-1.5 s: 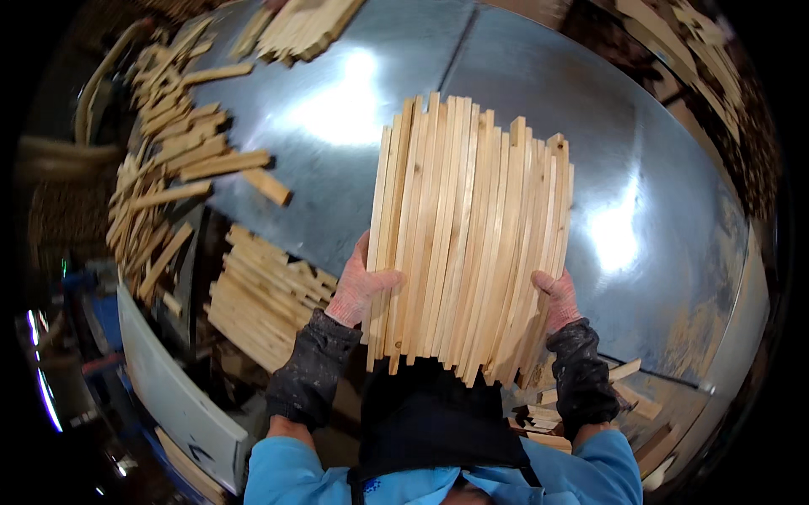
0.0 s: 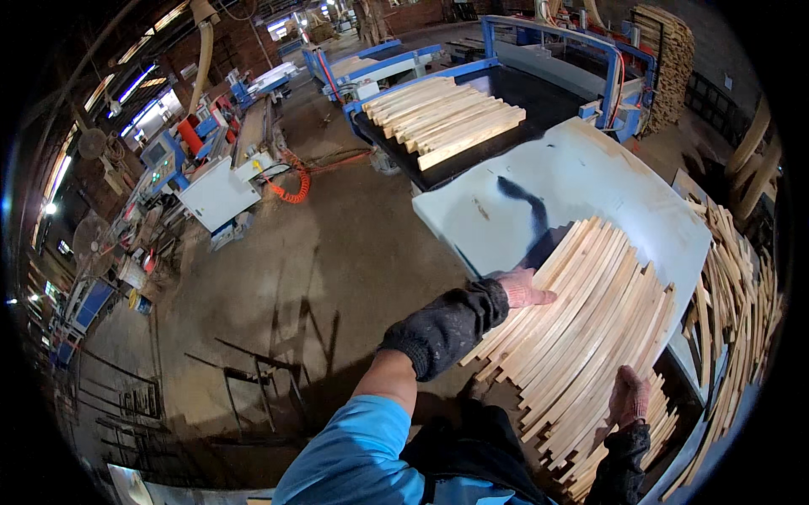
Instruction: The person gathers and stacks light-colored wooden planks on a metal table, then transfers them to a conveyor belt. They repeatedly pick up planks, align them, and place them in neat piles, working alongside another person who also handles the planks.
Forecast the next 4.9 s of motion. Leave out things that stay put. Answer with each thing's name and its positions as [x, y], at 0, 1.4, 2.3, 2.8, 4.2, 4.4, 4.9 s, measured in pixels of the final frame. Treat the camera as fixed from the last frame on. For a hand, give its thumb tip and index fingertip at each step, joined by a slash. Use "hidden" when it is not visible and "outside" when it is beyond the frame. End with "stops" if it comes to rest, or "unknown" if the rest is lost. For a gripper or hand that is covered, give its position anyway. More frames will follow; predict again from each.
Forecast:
bundle of light wooden planks: [579, 335] [518, 189] [516, 184] [514, 184] [530, 191] stops
wide row of light wooden planks: [442, 117] [442, 117] [442, 117] [442, 117] [450, 127] stops
left hand: [552, 293]/[542, 270] [497, 171]/[489, 155] [485, 175]/[493, 166] [481, 179]/[492, 168] [416, 128]/[418, 113] [376, 107]/[367, 92] [367, 102]/[362, 97]
right hand: [627, 370]/[633, 364] [550, 207]/[550, 213] [509, 175]/[533, 167] [506, 159]/[525, 156] [487, 155]/[509, 152] [480, 163]/[501, 164] [484, 163]/[505, 165]

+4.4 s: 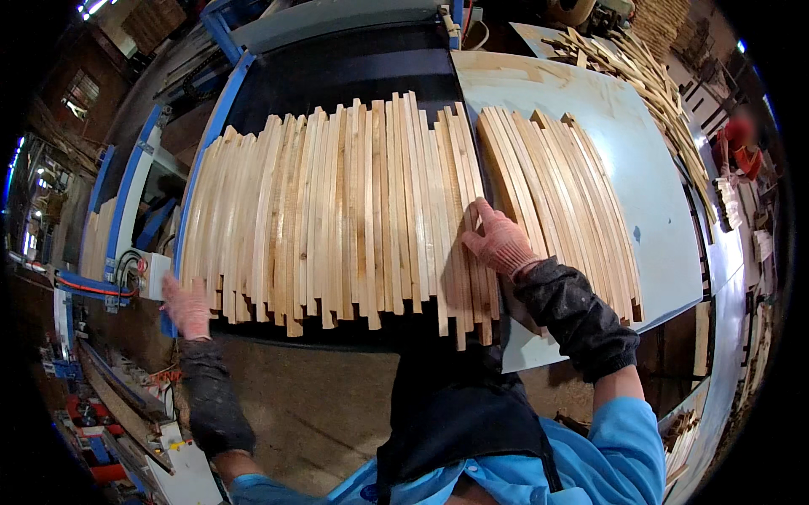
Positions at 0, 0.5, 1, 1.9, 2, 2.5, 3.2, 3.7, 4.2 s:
wide row of light wooden planks: [331, 217] [333, 214] [306, 225] [352, 69] [352, 69] [352, 69] [352, 69] [352, 69] hidden
left hand: [197, 281]/[165, 273] [176, 279]/[162, 274] [156, 284]/[134, 274] [279, 297]/[277, 277] [286, 299]/[284, 279] [387, 299]/[388, 276] [489, 316]/[492, 291] [584, 372]/[588, 365] [620, 396]/[619, 392]
right hand: [467, 237]/[483, 207] [475, 232]/[489, 204] [466, 225]/[470, 204] [473, 252]/[486, 223] [474, 262]/[485, 232] [530, 323]/[528, 290] [551, 391]/[544, 364] [576, 399]/[572, 390] [572, 416]/[573, 416]

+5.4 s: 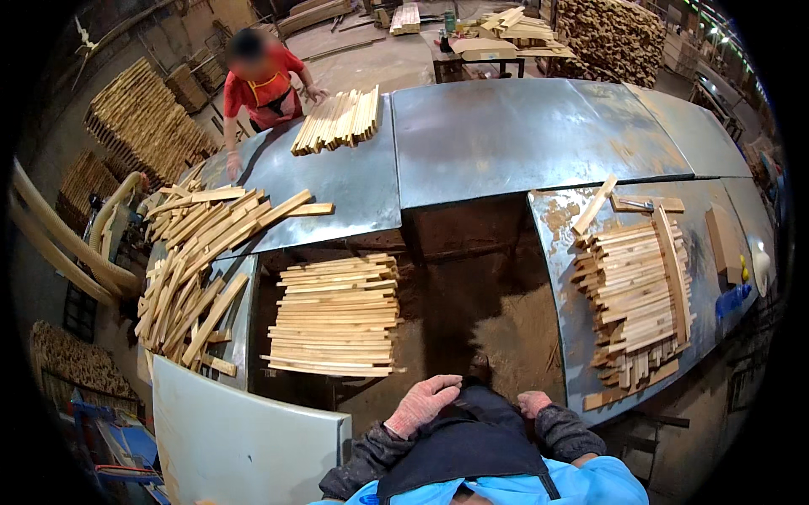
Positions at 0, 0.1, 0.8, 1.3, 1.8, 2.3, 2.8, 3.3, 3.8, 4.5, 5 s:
left hand: [456, 389]/[460, 380] [469, 368]/[471, 359] [460, 257]/[460, 258] [430, 215]/[431, 218] [426, 221]/[425, 228] [456, 207]/[454, 216] [424, 262]/[424, 268] [438, 274]/[438, 283] [435, 261]/[437, 269] [440, 262]/[441, 270] [441, 261]/[441, 268]
right hand: [515, 403]/[518, 405] [525, 377]/[525, 383] [519, 308]/[520, 314] [499, 258]/[500, 256] [479, 220]/[475, 221] [489, 191]/[489, 196] stops

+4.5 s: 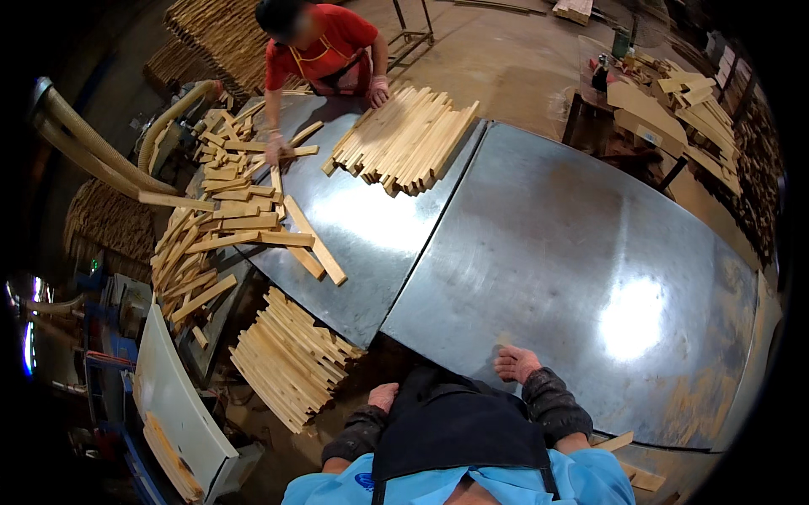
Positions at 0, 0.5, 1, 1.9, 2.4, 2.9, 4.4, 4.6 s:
left hand: [397, 385]/[398, 387] [399, 386]/[399, 385] [400, 387]/[400, 385] [401, 387]/[400, 385] [402, 385]/[402, 384] [403, 387]/[404, 384] [416, 382]/[418, 378] [414, 384]/[416, 380]
right hand: [509, 345]/[500, 354] [512, 346]/[502, 354] [511, 347]/[502, 355] [509, 347]/[500, 356] [509, 347]/[500, 356] [510, 345]/[502, 355] [519, 326]/[519, 335] [517, 326]/[517, 336]

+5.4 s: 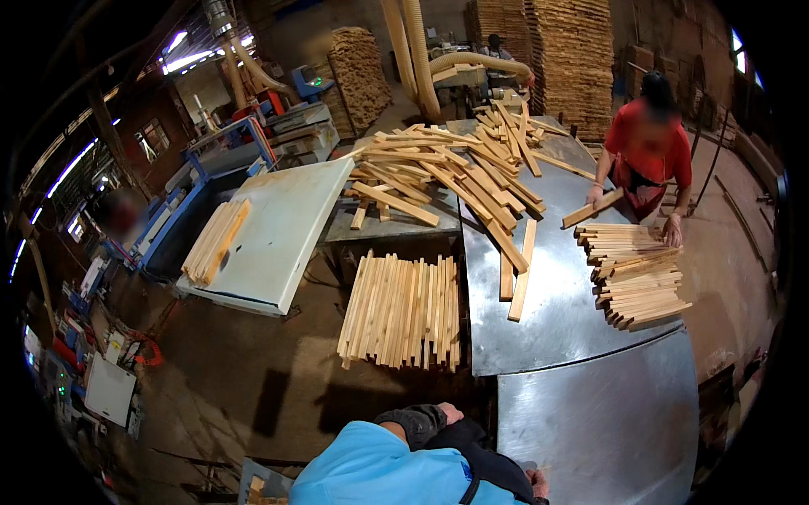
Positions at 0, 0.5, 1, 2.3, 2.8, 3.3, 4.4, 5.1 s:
left hand: [457, 422]/[461, 420] [446, 417]/[451, 414] [454, 411]/[455, 410] [454, 418]/[456, 417] [453, 416]/[452, 413] [450, 415]/[450, 412] [443, 421]/[443, 419] [447, 366]/[448, 369]
right hand: [538, 469]/[535, 476] [533, 471]/[523, 472] [534, 469]/[525, 469] [536, 470]/[528, 477] [533, 470]/[523, 469] [532, 471]/[521, 469] [538, 473]/[532, 480] [516, 374]/[516, 376]

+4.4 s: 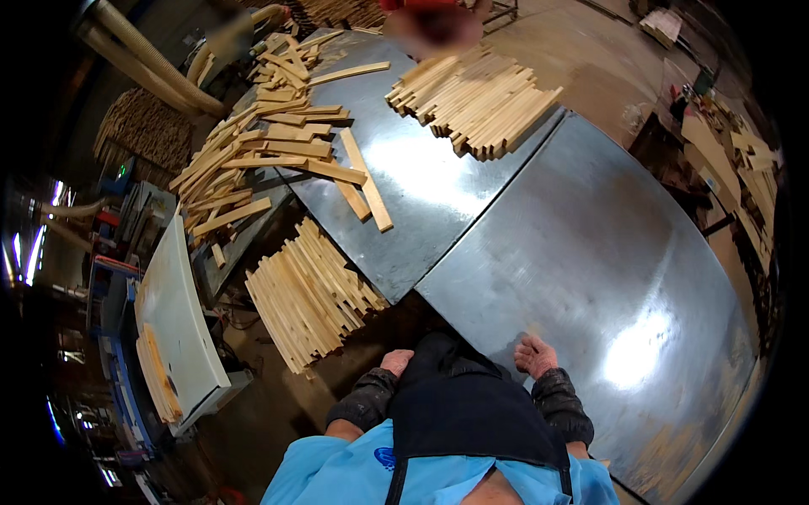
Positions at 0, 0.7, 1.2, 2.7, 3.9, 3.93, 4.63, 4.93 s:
pale flat wooden plank: [367, 178] [367, 178] [365, 173] [367, 180] [371, 250] [371, 250] [397, 258] [396, 257]
orange-brown wooden plank: [349, 192] [349, 192] [349, 192] [328, 224] [335, 248] [337, 249] [357, 240] [319, 230]
long tan wooden plank: [327, 169] [327, 169] [327, 169] [331, 229] [343, 239] [344, 240] [373, 253] [373, 255]
left hand: [412, 358]/[413, 355] [366, 318]/[372, 317] [363, 239]/[366, 238] [358, 281]/[374, 270] [362, 293]/[381, 290] [363, 293]/[383, 291] [390, 310]/[397, 313] [357, 292]/[367, 296]
right hand: [532, 335]/[533, 345] [427, 276]/[431, 276] [365, 187]/[368, 164] [391, 230]/[397, 204] [396, 301]/[401, 284] [396, 300]/[402, 284] [420, 309]/[421, 298] [423, 311]/[425, 297]

